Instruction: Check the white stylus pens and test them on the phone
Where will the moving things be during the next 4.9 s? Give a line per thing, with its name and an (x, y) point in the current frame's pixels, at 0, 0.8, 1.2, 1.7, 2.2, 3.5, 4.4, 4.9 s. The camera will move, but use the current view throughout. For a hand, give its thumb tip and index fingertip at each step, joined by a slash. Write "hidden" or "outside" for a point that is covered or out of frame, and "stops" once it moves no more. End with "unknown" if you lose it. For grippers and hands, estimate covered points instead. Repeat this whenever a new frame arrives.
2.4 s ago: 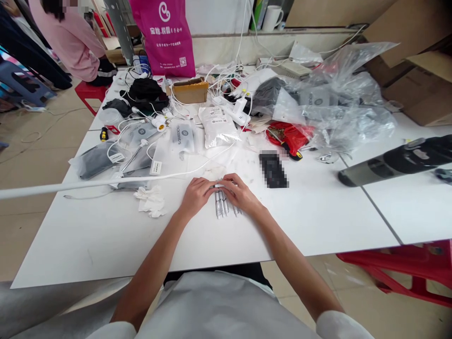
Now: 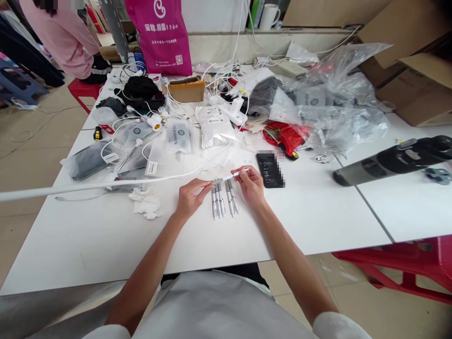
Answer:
white and grey pen: (225, 178) (254, 179) (259, 180) (232, 199) stops
white and grey pen: (213, 201) (213, 201) (213, 201) (210, 202) (202, 185) (213, 177) (213, 181) (216, 184)
left hand: (214, 188)/(213, 184) (202, 177)/(204, 178) (216, 192)/(214, 185) (211, 190)/(209, 189) (207, 187)/(207, 181) (207, 181)/(207, 174) (212, 186)/(209, 180) (215, 188)/(215, 183)
right hand: (242, 170)/(240, 173) (273, 161)/(269, 174) (285, 168)/(270, 169) (237, 212)/(234, 196) (240, 212)/(231, 198) (227, 180)/(219, 176) (227, 185)/(215, 178) (223, 186)/(215, 182)

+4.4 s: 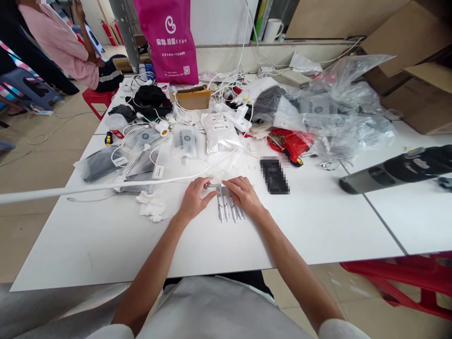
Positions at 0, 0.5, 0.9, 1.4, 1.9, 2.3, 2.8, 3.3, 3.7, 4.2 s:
left hand: (216, 190)/(214, 185) (219, 193)/(220, 188) (215, 190)/(217, 190) (215, 190)/(216, 188) (214, 190)/(215, 188) (214, 190)/(214, 189) (215, 190)/(216, 189) (213, 188)/(214, 187) (220, 194)/(219, 191) (219, 193)/(220, 191)

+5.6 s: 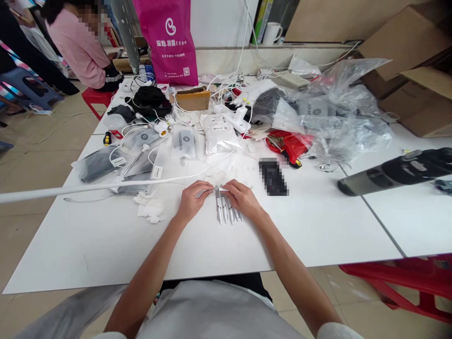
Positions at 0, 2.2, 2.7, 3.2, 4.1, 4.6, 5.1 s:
white and grey pen: (219, 189) (259, 182) (262, 176) (241, 200) (249, 216) stops
white and grey pen: (219, 207) (219, 207) (219, 207) (211, 207) (226, 199) (222, 190) (227, 189)
right hand: (225, 193)/(220, 188) (282, 169)/(273, 184) (283, 165)/(271, 177) (234, 217)/(234, 206) unknown

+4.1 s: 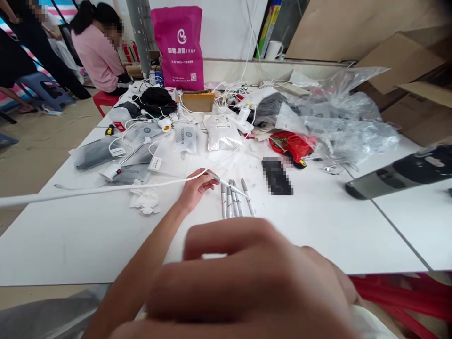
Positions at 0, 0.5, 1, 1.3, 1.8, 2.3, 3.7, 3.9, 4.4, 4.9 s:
white and grey pen: (226, 184) (222, 175) (225, 176) (223, 178) (221, 180) (219, 179) (218, 178) (218, 176) (218, 169) (216, 169)
left hand: (213, 175)/(213, 178) (216, 171)/(213, 179) (218, 179)/(216, 179) (217, 182)/(213, 183) (214, 182)/(213, 184) (213, 180)/(211, 186) (206, 176)/(207, 186) (203, 174)/(204, 184) (197, 169)/(200, 176) (197, 168)/(200, 175)

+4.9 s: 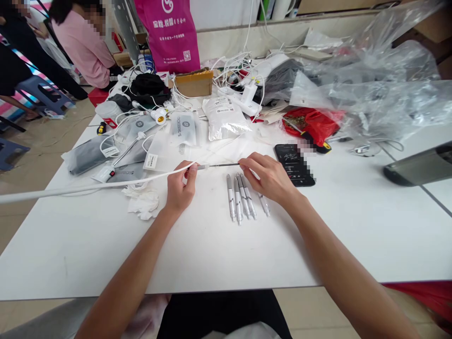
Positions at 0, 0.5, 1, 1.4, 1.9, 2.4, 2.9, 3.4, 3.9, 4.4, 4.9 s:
white and grey pen: (220, 165) (221, 166) (228, 176) (229, 174) (226, 181) (225, 183) (221, 187) (226, 183) (235, 190) (232, 184) (238, 178)
left hand: (196, 165)/(201, 172) (197, 166)/(202, 171) (219, 181)/(223, 176) (216, 178)/(219, 177) (222, 183)/(222, 178) (223, 183)/(222, 179) (225, 184)/(223, 182) (229, 185)/(226, 185) (233, 188)/(228, 187) (230, 185)/(229, 182) (226, 184)/(224, 184)
right hand: (246, 168)/(238, 168) (245, 168)/(239, 168) (232, 178)/(225, 176) (237, 174)/(233, 173) (237, 179)/(225, 178) (229, 181)/(232, 175) (231, 176)/(237, 168) (229, 180)/(232, 166) (230, 179)/(238, 168) (236, 168)/(240, 159) (242, 161)/(247, 162)

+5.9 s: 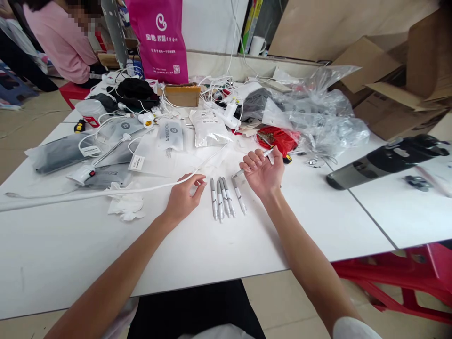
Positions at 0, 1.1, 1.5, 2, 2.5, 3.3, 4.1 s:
white and grey pen: (254, 163) (274, 146) (232, 176) (236, 197) stops
white and grey pen: (213, 199) (202, 197) (200, 186) (199, 178) (211, 171) (205, 178) (209, 181)
left hand: (205, 184)/(207, 180) (204, 194)/(206, 187) (206, 181)/(210, 180) (198, 175)/(198, 173) (192, 173)/(187, 166) (192, 171)/(192, 191) (205, 179)/(203, 190)
right hand: (280, 140)/(266, 162) (288, 151)/(267, 160) (244, 204)/(237, 190) (244, 201)/(239, 185) (222, 176)/(217, 173) (221, 181)/(214, 178) (216, 184)/(211, 179)

